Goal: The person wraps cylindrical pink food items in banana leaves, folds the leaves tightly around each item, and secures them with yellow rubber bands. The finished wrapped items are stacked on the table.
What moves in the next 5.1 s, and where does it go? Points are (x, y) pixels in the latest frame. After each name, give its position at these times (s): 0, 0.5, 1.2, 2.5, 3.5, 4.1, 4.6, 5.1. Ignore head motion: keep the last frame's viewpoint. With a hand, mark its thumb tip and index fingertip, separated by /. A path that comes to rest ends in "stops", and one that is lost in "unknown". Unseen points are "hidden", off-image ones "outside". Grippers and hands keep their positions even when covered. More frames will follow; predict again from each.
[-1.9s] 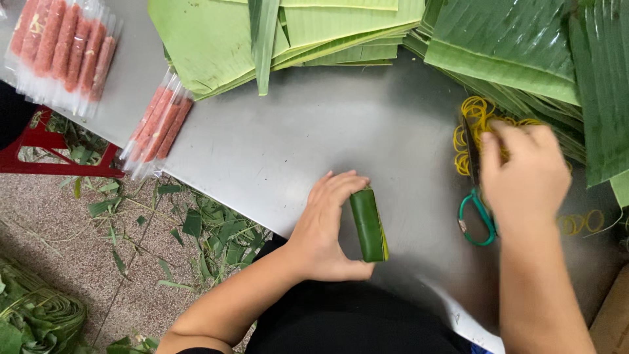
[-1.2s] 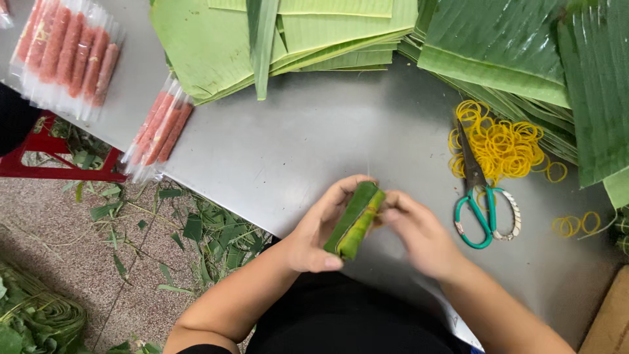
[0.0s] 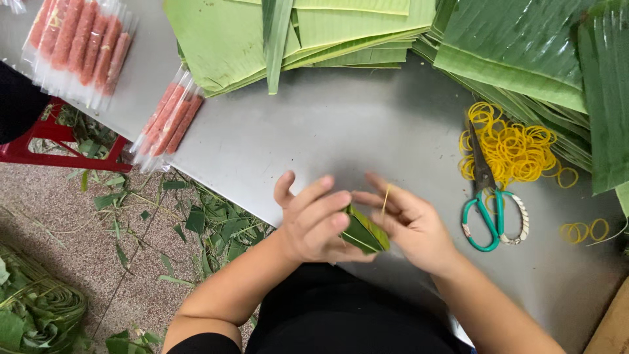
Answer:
banana leaf parcel with yellow stripe: (364, 230) (378, 218) (302, 175) (256, 128) stops
yellow rubber band: (385, 202) (387, 234) (303, 177) (260, 126) stops
banana leaf piece with brown-spotted corner: hidden hidden hidden (404, 143) (505, 94) (349, 181) (365, 206) (365, 206)
thin leaf edge strip: hidden hidden hidden (353, 225) (286, 225) hidden hidden hidden
large wet dark banana leaf: (511, 49) (511, 49) (511, 49) (511, 49) (511, 49) (502, 2) hidden hidden
green banana leaf wrapper: hidden hidden hidden hidden hidden (454, 44) (369, 110) (278, 114)
left hand: (380, 250)/(338, 205) (379, 263)/(381, 173) (301, 210)/(295, 142) (324, 200)/(313, 194) (267, 228)/(256, 231) (328, 231)/(336, 215) (348, 155)/(354, 137) (280, 126)/(286, 112)
right hand: (382, 214)/(366, 183) (386, 243)/(372, 197) (544, 161)/(577, 140) (409, 157)/(411, 134) (479, 109)/(477, 96) (489, 62)/(503, 31) (412, 183)/(412, 165) (548, 182)/(512, 220)

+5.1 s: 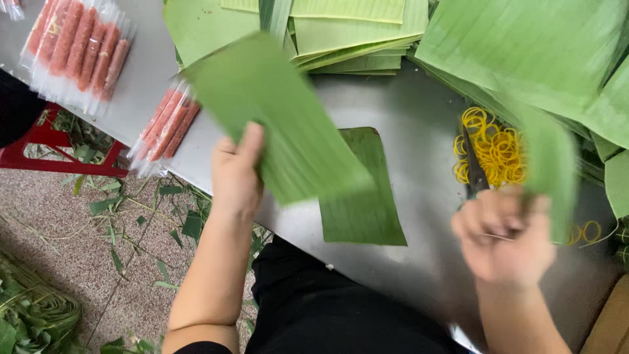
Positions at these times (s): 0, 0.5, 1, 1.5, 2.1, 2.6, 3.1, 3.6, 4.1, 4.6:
green banana leaf wrapper: (275, 120) (344, 142) stops
tapered banana leaf piece: (548, 167) (445, 122) (441, 111) (318, 149) (349, 237) (352, 238) (361, 177) (366, 169) stops
narrow folded banana leaf piece: (275, 18) (266, 34) (282, 71) (267, 75) (338, 257) (345, 239) (350, 172) stops
pink sausage in plastic sleeve: hidden hidden hidden hidden hidden hidden hidden (332, 208) (354, 208) (353, 203)
left hand: (277, 132)/(284, 118) (279, 47)/(264, 27) (300, 2)/outside (340, 171)/(349, 160) (334, 189)/(362, 198) (349, 242)/(346, 233) (172, 133)/(158, 124) (319, 208)/(324, 192) (331, 205)/(323, 207) (346, 225)/(347, 203)
right hand: (541, 189)/(506, 226) (434, 192)/(411, 204) (413, 186)/(392, 194) (390, 227)/(397, 211) (355, 292)/(343, 239) (354, 220)/(366, 213) (342, 225)/(326, 206) (358, 225)/(347, 200) (374, 216)/(388, 225) (366, 228)/(365, 201)

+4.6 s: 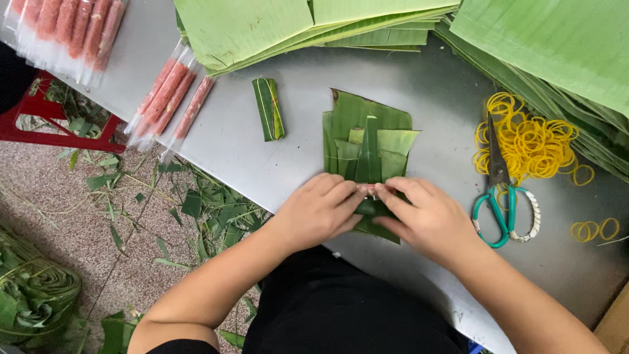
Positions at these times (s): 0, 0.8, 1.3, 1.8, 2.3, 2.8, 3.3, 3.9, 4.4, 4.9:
green banana leaf wrapper: (370, 118) (370, 118) (370, 118) (373, 136) (371, 140) (367, 134) (360, 179) (363, 196) (371, 206) (378, 219)
tapered banana leaf piece: (385, 155) (387, 150) (383, 173) (389, 167) hidden hidden hidden hidden hidden hidden
narrow folded banana leaf piece: (370, 153) (368, 150) (366, 169) (371, 156) (368, 150) hidden hidden hidden hidden hidden
left hand: (357, 212)/(361, 190) (352, 214)/(362, 196) (345, 226)/(358, 211) (363, 185)/(362, 169) (363, 174)/(363, 159) (358, 160)/(359, 129) (372, 194)/(369, 160) (369, 216)/(366, 158) (368, 242)/(369, 177) (368, 235)/(384, 204)
right hand: (379, 216)/(379, 188) (384, 185)/(378, 163) (382, 225)/(378, 189) (380, 203)/(379, 179) (379, 186)/(374, 165) (378, 163)/(378, 136) (394, 181)/(384, 154) (364, 238)/(353, 196) (379, 236)/(367, 194) (375, 241)/(369, 225)

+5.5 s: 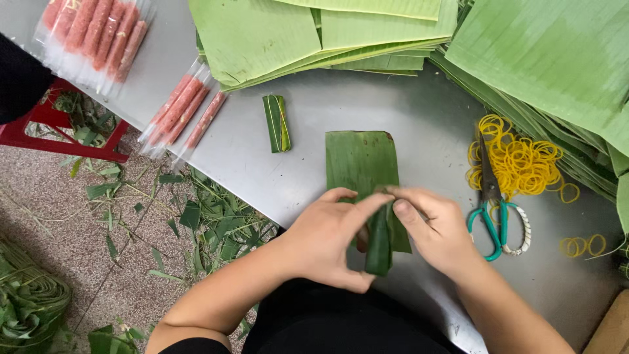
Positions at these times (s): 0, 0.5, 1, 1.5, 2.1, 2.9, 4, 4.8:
green banana leaf wrapper: (379, 236) (388, 233) (381, 241) (384, 237) (371, 218) (329, 187) (321, 219) (275, 120)
yellow rubber band: hidden hidden hidden (533, 183) (379, 199) (361, 198) (328, 215) (278, 120)
pale green banana leaf sheet: (369, 8) (369, 8) (369, 8) (369, 8) (369, 8) (369, 8) (369, 8) (286, 48)
left hand: (364, 272)/(383, 196) (371, 266)/(389, 192) (374, 275)/(384, 202) (375, 279)/(384, 196) (364, 255)/(361, 173) (354, 207)/(304, 148) (319, 259)/(329, 167) (276, 142)/(254, 98)
right hand: (397, 209)/(391, 189) (405, 199)/(388, 193) (509, 153)/(512, 149) (507, 171)/(510, 170) (398, 211)/(390, 216) (416, 208)/(383, 196) (364, 169)/(351, 169) (377, 96)/(380, 96)

